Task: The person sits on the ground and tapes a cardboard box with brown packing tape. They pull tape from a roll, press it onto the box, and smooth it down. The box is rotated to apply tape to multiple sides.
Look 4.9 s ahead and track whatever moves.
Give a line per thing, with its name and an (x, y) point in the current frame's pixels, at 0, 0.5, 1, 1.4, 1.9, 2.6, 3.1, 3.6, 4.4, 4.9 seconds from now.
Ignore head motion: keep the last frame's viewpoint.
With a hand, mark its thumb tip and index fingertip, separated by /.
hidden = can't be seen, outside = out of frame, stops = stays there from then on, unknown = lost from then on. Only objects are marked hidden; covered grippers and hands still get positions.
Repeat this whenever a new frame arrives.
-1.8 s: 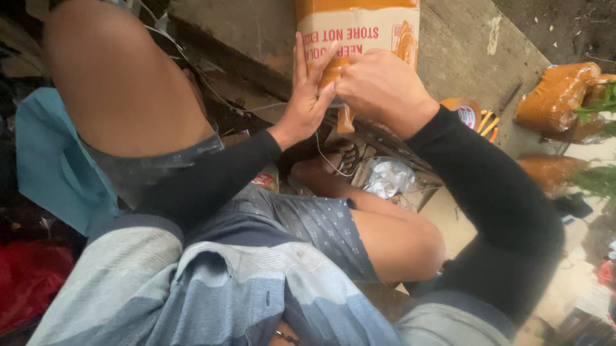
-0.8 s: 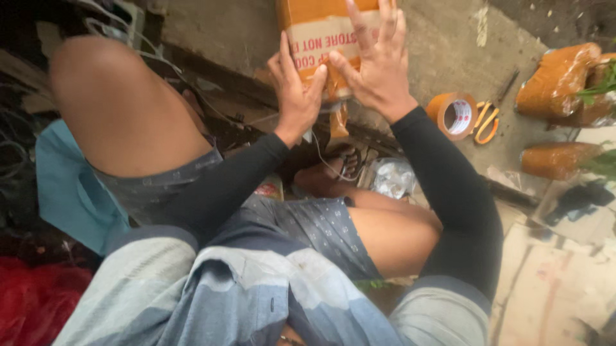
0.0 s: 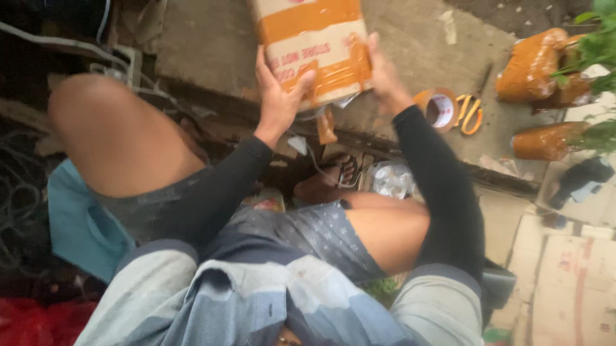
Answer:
taped cardboard box: (312, 46) (319, 58) (278, 73) (221, 69) (278, 63) (281, 82) (284, 69) (274, 62) (279, 65) (282, 64)
left hand: (307, 76)/(261, 48) (296, 108)/(271, 74) (264, 95)/(237, 49) (208, 91)/(156, 37) (225, 59)/(211, 27) (281, 174)/(273, 192) (280, 113)/(263, 73) (277, 119)/(262, 83) (283, 111)/(252, 56) (278, 93)/(242, 38)
right hand: (376, 35)/(357, 37) (377, 87)/(363, 82) (346, 107)/(324, 88) (276, 125)/(260, 127) (314, 112)/(304, 107) (288, 147)/(277, 161) (287, 143)/(297, 154) (278, 111)/(266, 64) (278, 104)/(289, 90) (286, 72)/(288, 39)

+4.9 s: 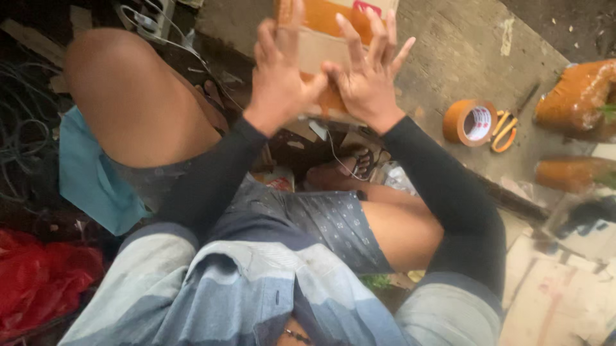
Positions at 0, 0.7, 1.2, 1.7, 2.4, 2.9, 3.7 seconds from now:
taped cardboard box: (329, 46) (331, 44) (333, 39) (344, 21) outside outside (349, 31)
left hand: (322, 78)/(298, 12) (329, 67)/(308, 4) (318, 68)/outside (310, 94)/(288, 73) outside outside (278, 182)/(267, 150)
right hand: (333, 56)/(344, 21) (336, 63)/(346, 23) (339, 62)/(357, 19) (379, 47)/(382, 37) unknown

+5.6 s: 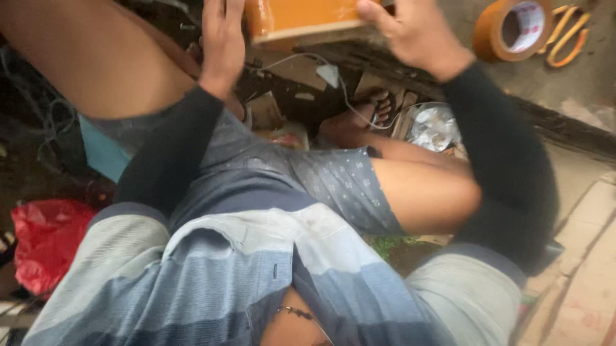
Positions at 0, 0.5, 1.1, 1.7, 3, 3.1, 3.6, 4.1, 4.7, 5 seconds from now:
left hand: (241, 0)/outside (271, 79)/(271, 72) (274, 44)/(288, 55) (286, 68)/(281, 84) (294, 65)/(290, 70) (294, 65)/(291, 68) (290, 67)/(285, 72) (288, 70)/(282, 74) (288, 68)/(281, 75) (284, 67)/(285, 74)
right hand: (364, 12)/outside (294, 65)/(296, 44) (294, 69)/(297, 74) (341, 66)/(346, 56) (353, 51)/(352, 45) (353, 95)/(357, 90) (340, 54)/(345, 67) (355, 44)/(332, 41) (354, 56)/(356, 64) (370, 72)/(367, 78)

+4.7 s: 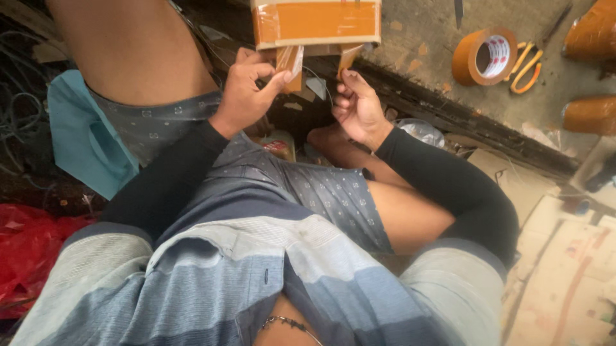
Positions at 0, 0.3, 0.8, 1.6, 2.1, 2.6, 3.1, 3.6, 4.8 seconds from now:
left hand: (288, 77)/(279, 83) (285, 75)/(284, 82) (285, 69)/(283, 79) (284, 72)/(275, 82) (284, 72)/(275, 82) (285, 72)/(275, 82) (285, 72)/(275, 81) (288, 76)/(285, 81) (351, 89)/(360, 101)
right hand: (347, 71)/(349, 79) (364, 86)/(360, 92) (360, 65)/(361, 57) (344, 65)/(362, 43) (354, 53)/(356, 56) (333, 98)/(326, 58) (339, 65)/(338, 66) (329, 92)/(351, 73) (355, 58)/(354, 72)

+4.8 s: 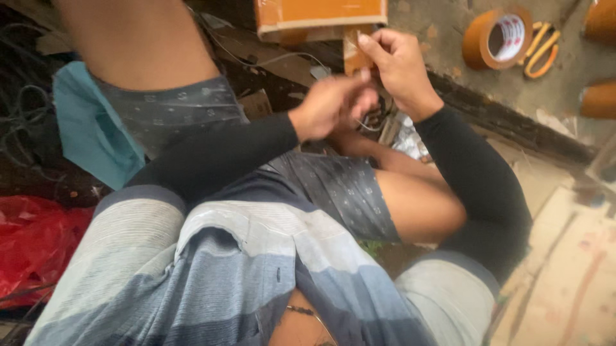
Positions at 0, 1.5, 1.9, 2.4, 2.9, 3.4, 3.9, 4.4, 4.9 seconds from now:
taped cardboard box: (321, 13) (323, 4) (323, 5) (323, 2) (321, 5) outside stops
left hand: (359, 74)/(368, 86) (288, 63)/(271, 65) (284, 65)/(275, 72) (297, 82)/(300, 80) (294, 42)/(307, 30) (314, 49)/(316, 38) (325, 86)/(328, 93) (316, 47)/(333, 49) (326, 65)/(324, 74)
right hand: (363, 39)/(362, 56) (370, 49)/(381, 39) (371, 52)/(378, 41) (370, 47)/(374, 40) stops

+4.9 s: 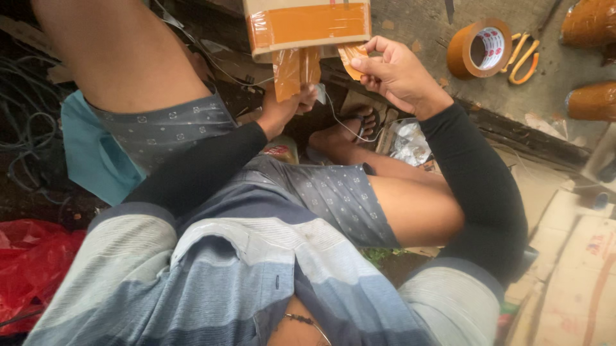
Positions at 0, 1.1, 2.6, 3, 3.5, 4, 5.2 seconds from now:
taped cardboard box: (308, 23) (308, 19) (308, 6) (307, 14) (304, 15) (306, 21) (308, 25)
left hand: (318, 83)/(317, 91) (305, 67)/(301, 69) (303, 82)/(304, 70) (306, 82)/(303, 78) (304, 62)/(300, 54) (307, 74)/(300, 72) (304, 80)/(311, 70)
right hand: (358, 62)/(361, 56) (357, 62)/(358, 57) (360, 65)/(368, 66) (356, 65)/(364, 66) (354, 53)/(348, 73) (366, 82)/(357, 98) (355, 65)/(363, 72)

